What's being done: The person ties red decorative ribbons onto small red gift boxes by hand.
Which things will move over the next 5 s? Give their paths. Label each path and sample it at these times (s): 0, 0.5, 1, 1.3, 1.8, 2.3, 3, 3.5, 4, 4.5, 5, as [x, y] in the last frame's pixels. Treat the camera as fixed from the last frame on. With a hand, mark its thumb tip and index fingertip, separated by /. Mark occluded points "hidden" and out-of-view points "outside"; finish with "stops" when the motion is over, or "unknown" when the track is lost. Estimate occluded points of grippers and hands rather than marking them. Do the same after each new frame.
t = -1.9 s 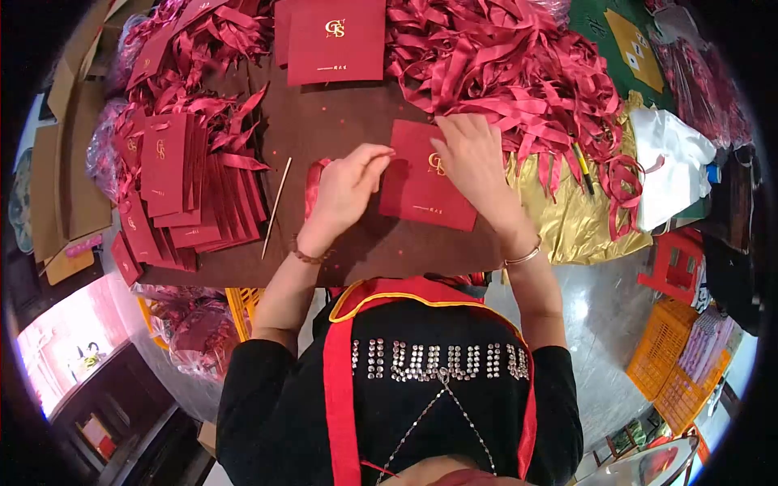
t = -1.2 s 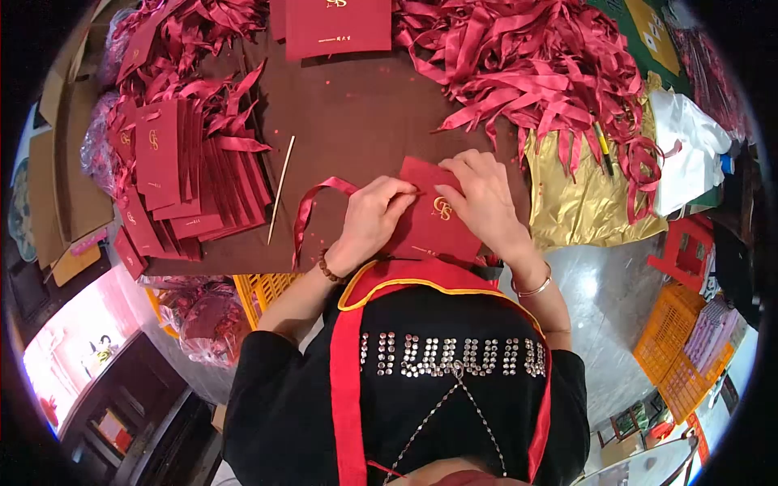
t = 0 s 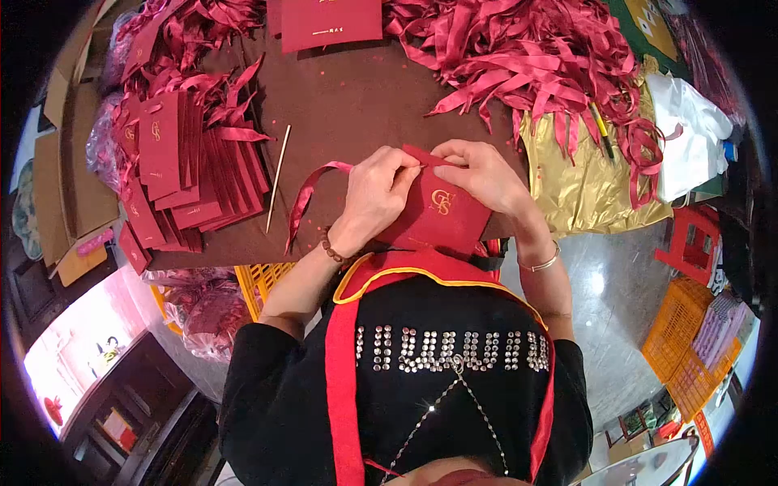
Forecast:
small red paper gift bag with gold logo: [436, 205] [435, 205] [433, 208] [432, 210] [420, 220] [420, 217] [427, 207] [431, 207] [441, 208] [445, 213] [432, 211]
red satin ribbon: [320, 171] [319, 168] [326, 165] [324, 165] [336, 169] [357, 181] [390, 182] [381, 197] [425, 179] [429, 175] [400, 179]
left hand: [414, 170]/[412, 167] [411, 168]/[408, 166] [420, 172]/[418, 166] [415, 161]/[411, 161] [406, 186]/[407, 183] [438, 156]/[431, 162] [376, 197]/[382, 158] [340, 242]/[348, 231] [425, 206]/[416, 199] [432, 200]/[438, 186] [457, 217]/[462, 191]
right hand: [440, 172]/[435, 156] [440, 174]/[430, 157] [438, 172]/[428, 156] [437, 175]/[428, 157] [428, 200]/[427, 182] [422, 202]/[412, 186] [432, 178]/[425, 159] [451, 186]/[457, 158] [478, 205]/[486, 173] [478, 204]/[485, 175] [475, 204]/[477, 174]

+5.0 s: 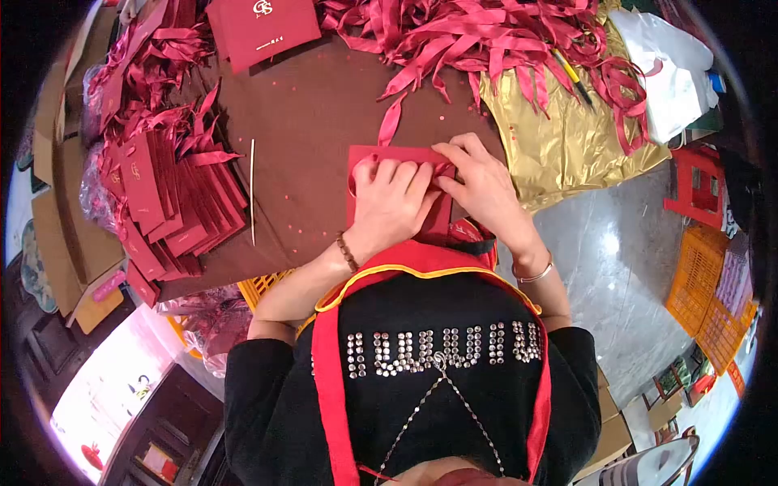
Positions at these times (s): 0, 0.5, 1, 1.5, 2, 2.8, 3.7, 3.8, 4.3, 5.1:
small red paper gift bag with gold logo: [401, 193] [405, 193] [407, 192] [412, 191] [414, 190] [425, 196] [417, 199] [422, 203] [400, 215] [399, 209]
red satin ribbon: [362, 168] [356, 174] [360, 174] [361, 166] [362, 166] [359, 171] [352, 177] [350, 179] [367, 210] [373, 211]
left hand: [429, 195]/[427, 167] [389, 202]/[393, 198] [407, 203]/[412, 193] [417, 202]/[411, 195] [414, 206]/[410, 199] [434, 176]/[427, 176] [431, 189]/[430, 184] [433, 177]/[433, 172] [429, 170]/[416, 169] [428, 169]/[414, 168]
right hand: [446, 178]/[440, 147] [448, 182]/[444, 148] [447, 179]/[448, 165] [454, 172]/[452, 169] [453, 173]/[449, 168] [454, 176]/[453, 167] [454, 184]/[453, 171] [452, 188]/[451, 174] [434, 204]/[444, 183] [442, 191]/[442, 178]

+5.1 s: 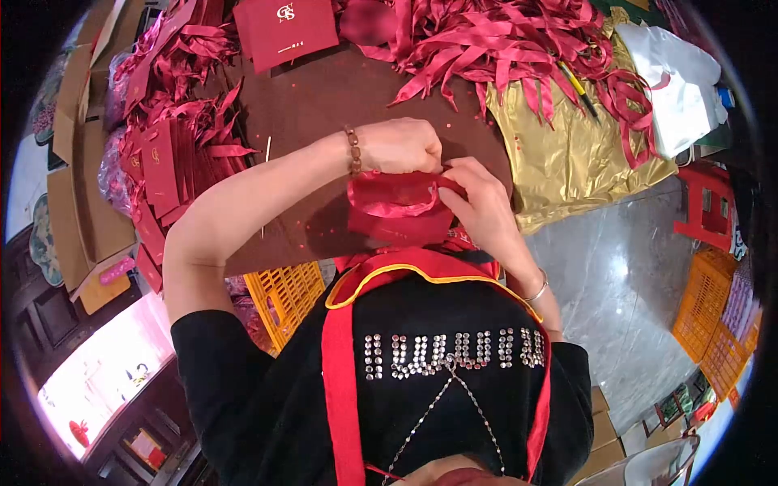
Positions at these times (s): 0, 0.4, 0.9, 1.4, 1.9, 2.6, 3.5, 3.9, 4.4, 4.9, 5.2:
small red paper gift bag with gold logo: [401, 209] [400, 207] [384, 211] [390, 206] [406, 207] [398, 205] [399, 193] [386, 174] [429, 174] [429, 177] [428, 180]
red satin ribbon: [377, 209] [387, 199] [391, 202] [395, 178] [425, 166] [404, 183] [410, 160] [395, 129] [455, 112] stops
left hand: [431, 172]/[419, 171] [440, 162]/[431, 161] [475, 83]/[462, 88] [494, 52]/[490, 53] [410, 190]/[418, 170] [386, 147]/[385, 145] [359, 118]/[358, 110] [372, 159]/[378, 135] [450, 195]/[448, 168] [448, 36]/[453, 27] [415, 127]/[434, 114]
right hand: [444, 193]/[445, 181] [442, 192]/[445, 180] [417, 204]/[423, 194] [422, 191]/[432, 183] [428, 185]/[431, 172] [428, 190]/[430, 174] [436, 186]/[443, 175] [452, 169]/[473, 124] [476, 161]/[499, 125] [462, 170]/[463, 143] [507, 105]/[476, 82]

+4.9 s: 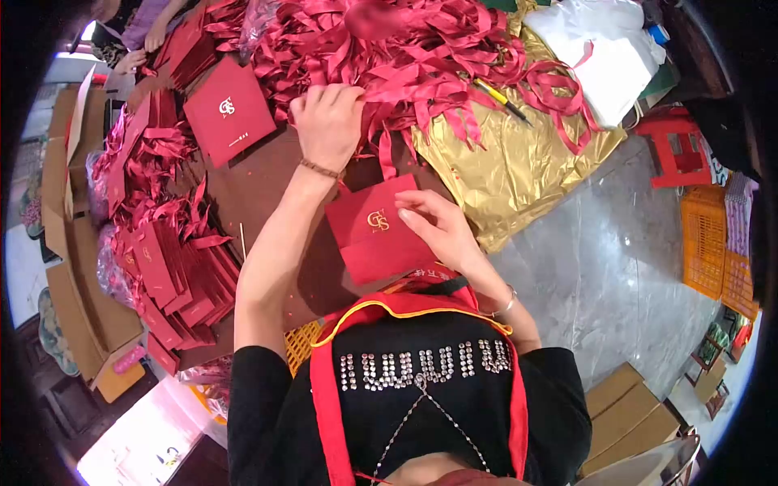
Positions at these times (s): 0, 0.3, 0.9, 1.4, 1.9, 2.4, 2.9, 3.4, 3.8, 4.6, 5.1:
small red paper gift bag with gold logo: [381, 230] [381, 232] [381, 232] [380, 233] [390, 249] [388, 252] [389, 253] [389, 253] [388, 253] [377, 266] [373, 264]
red satin ribbon: hidden [393, 171] [331, 245] [329, 243] [342, 260] hidden hidden hidden hidden [330, 273] [338, 267]
left hand: [359, 100]/[361, 90] [345, 197]/[356, 181] [273, 223]/[274, 215] [276, 201]/[269, 192] [342, 235]/[343, 224] [347, 231]/[347, 226] [349, 230]/[346, 229] [350, 233]/[346, 234] [353, 233]/[346, 233] [346, 237]/[349, 236] [353, 200]/[349, 210]
right hand: [401, 218]/[397, 193] [421, 150]/[391, 136] [407, 231]/[400, 224] [364, 213]/[362, 188] [375, 222]/[384, 208] [371, 227]/[377, 214] [372, 227]/[369, 212] [373, 227]/[367, 215] [373, 228]/[367, 212] [365, 245]/[357, 236] [360, 256]/[345, 244]

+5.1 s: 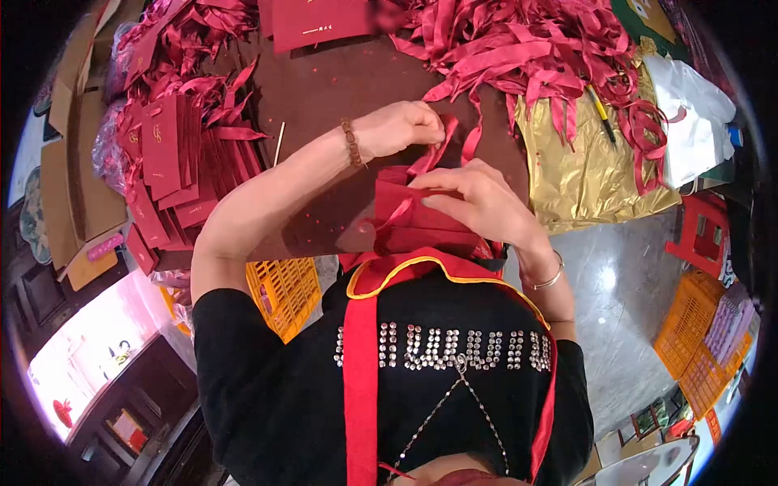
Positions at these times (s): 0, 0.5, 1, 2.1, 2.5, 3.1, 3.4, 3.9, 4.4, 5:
small red paper gift bag with gold logo: [428, 216] [440, 206] stops
red satin ribbon: [400, 209] [402, 192] [433, 187] [483, 224] [452, 187] [451, 190] [454, 185] [446, 191] [447, 174] [449, 166]
left hand: [439, 143]/[427, 151] [397, 106]/[397, 106] [419, 212]/[419, 203] [461, 192]/[474, 181] [480, 257]/[501, 240] [452, 214]/[449, 194] [455, 209]/[454, 203] [460, 200]/[462, 189] [468, 201]/[468, 193] [472, 201]/[470, 198]
right hand: [433, 206]/[419, 187] [452, 166]/[446, 149] [440, 205]/[436, 186] [525, 246]/[512, 236] [516, 220]/[450, 230] [427, 271]/[435, 217] [423, 268]/[430, 222] [494, 199]/[493, 179] [495, 203]/[500, 191] [493, 203]/[495, 193]

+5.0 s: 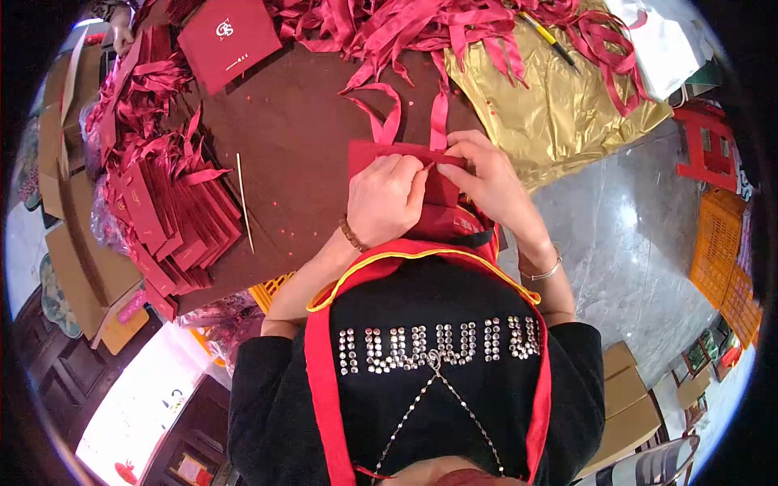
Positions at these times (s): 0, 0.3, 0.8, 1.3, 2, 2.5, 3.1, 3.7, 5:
small red paper gift bag with gold logo: [407, 191] [407, 190] [407, 190] [406, 190] [407, 191] [407, 190] [400, 200] [399, 204] [393, 205]
red satin ribbon: [439, 122] [439, 122] [439, 122] [439, 122] [439, 122] [439, 122] [439, 122] [439, 122] [423, 147]
red satin ribbon: [384, 146] [382, 148] [385, 147] [385, 147] [384, 145] [388, 147] [405, 212] [391, 217] [401, 186]
left hand: [420, 174]/[417, 171] [421, 174]/[416, 173] [424, 176]/[419, 177] [428, 175]/[419, 177] [424, 172]/[415, 171] [428, 182]/[425, 179] [416, 146]/[409, 145] [424, 170]/[402, 173] [479, 37]/[475, 51]
right hand: [445, 169]/[447, 158] [445, 170]/[447, 158] [448, 171]/[449, 158] [449, 171]/[450, 159] [447, 171]/[447, 158] [452, 171]/[452, 158] [439, 189]/[442, 168] [428, 190]/[441, 174] [429, 194]/[431, 181]

